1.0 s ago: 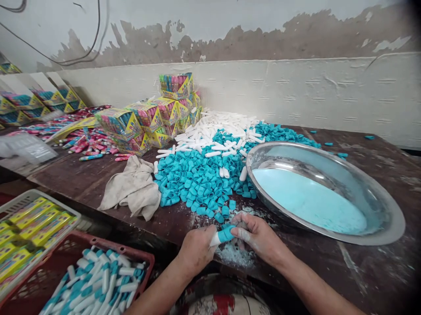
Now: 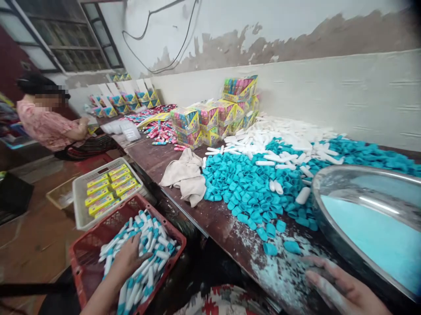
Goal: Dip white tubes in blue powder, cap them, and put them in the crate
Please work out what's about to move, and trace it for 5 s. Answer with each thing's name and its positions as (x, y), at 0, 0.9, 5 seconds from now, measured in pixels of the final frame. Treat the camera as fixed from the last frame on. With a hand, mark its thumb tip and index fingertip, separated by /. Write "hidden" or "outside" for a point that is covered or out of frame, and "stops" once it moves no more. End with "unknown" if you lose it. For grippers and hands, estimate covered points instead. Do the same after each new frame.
left hand: (150, 246)/(146, 235) (268, 229)/(272, 225) outside/(419, 244)
right hand: (310, 276)/(301, 260) (312, 263)/(302, 261) outside

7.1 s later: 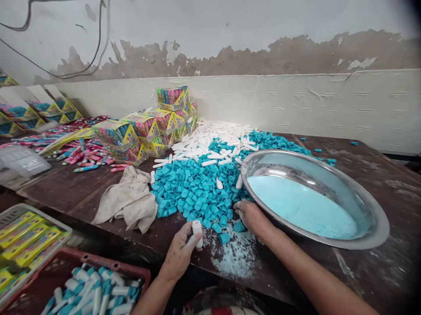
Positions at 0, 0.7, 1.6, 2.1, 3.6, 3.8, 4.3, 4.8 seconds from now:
white tube: (197, 233) (216, 234) (207, 247) (206, 247) (228, 252) (230, 250) (224, 258) (206, 248)
blue cap: hidden (228, 224) (246, 243) (249, 248) (237, 247) (237, 246) (246, 241) (238, 251)
left hand: (202, 231)/(203, 237) (218, 230)/(222, 233) (213, 243)/(214, 252) (212, 244)/(214, 253) (238, 263)/(228, 263) (240, 260)/(231, 261) (236, 271)/(226, 269) (218, 256)/(207, 260)
right hand: (237, 210)/(233, 211) (228, 226)/(231, 224) (248, 241)/(251, 244) (249, 230)/(238, 228) (235, 247)/(242, 254) (236, 245)/(243, 252) (245, 239)/(251, 248) (245, 246)/(244, 252)

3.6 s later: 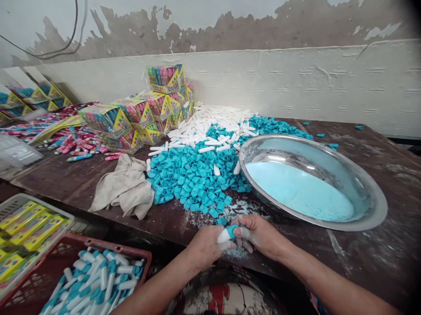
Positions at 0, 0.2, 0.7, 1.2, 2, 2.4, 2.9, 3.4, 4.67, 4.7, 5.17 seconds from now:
white tube: (224, 235) (226, 234) (220, 241) (202, 232) (200, 235) (198, 233) (210, 230) (213, 233) (214, 238) (215, 238) (164, 260)
blue cap: (233, 231) (233, 230) (242, 225) (234, 234) (247, 229) stops
blue cap: hidden hidden hidden hidden hidden hidden (223, 220) (220, 226) (223, 233) (224, 233) (176, 250)
left hand: (234, 245)/(225, 245) (235, 243)/(227, 244) (231, 252)/(222, 251) (214, 240)/(203, 243) (213, 240)/(201, 244) (211, 238)/(199, 242) (220, 238)/(212, 240) (225, 247)/(221, 246) (226, 254)/(223, 254) (227, 255)/(224, 254) (174, 274)/(169, 270)
right hand: (231, 231)/(237, 237) (231, 229)/(238, 236) (241, 223)/(247, 231) (241, 230)/(240, 235) (236, 210)/(232, 207) (233, 203)/(229, 200) (220, 219)/(225, 219) (218, 225)/(225, 226) (224, 236)/(230, 239) (224, 236)/(230, 239) (228, 237)/(224, 219)

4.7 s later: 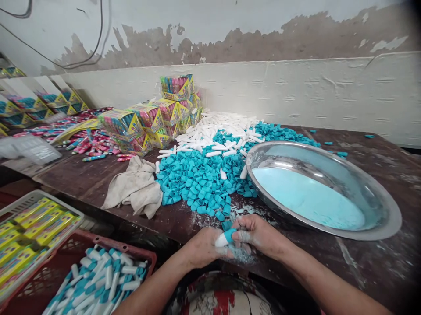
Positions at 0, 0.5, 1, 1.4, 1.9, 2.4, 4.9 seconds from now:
white tube: (222, 240) (171, 259) hidden hidden hidden hidden hidden
blue cap: (230, 235) (183, 250) hidden hidden hidden hidden hidden
left hand: (234, 257)/(230, 256) (181, 274)/(176, 270) (158, 220)/(160, 212) (238, 175)/(239, 174) (240, 173)/(237, 171) (243, 170)/(239, 170) unknown
right hand: (231, 238)/(237, 241) (235, 239)/(230, 222) (246, 234)/(242, 228) (262, 238)/(256, 235) (265, 236)/(259, 237) (266, 239)/(260, 239) (294, 198)/(296, 201)

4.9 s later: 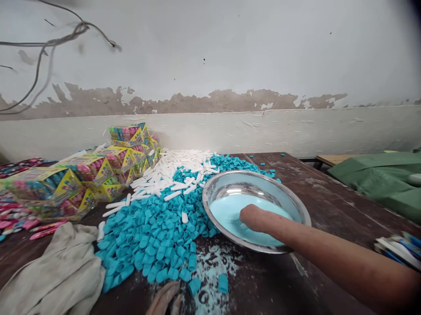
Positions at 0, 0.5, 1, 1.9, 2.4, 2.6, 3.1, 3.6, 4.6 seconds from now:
white tube: hidden (244, 217) (248, 209) (163, 287) (146, 300) (148, 298) (154, 305) (148, 309) (167, 304)
blue cap: hidden hidden hidden hidden (193, 278) (192, 279) (188, 280) (197, 285) (186, 291)
right hand: (247, 224)/(248, 227) (249, 223)/(248, 222) (266, 217)/(250, 197) (214, 278)/(212, 283) (197, 286)/(193, 277) (196, 281)/(188, 278) (188, 287)/(186, 280) (198, 279)/(195, 283) (189, 287)/(194, 296)

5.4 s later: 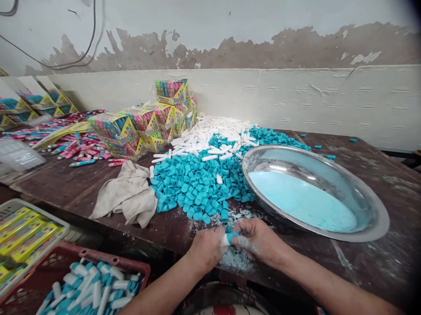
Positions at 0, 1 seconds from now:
white tube: (224, 240) (206, 237)
blue cap: (231, 237) (215, 232)
left hand: (224, 242)/(222, 239) (211, 238)/(206, 237)
right hand: (234, 242)/(238, 241) (233, 239)/(231, 233)

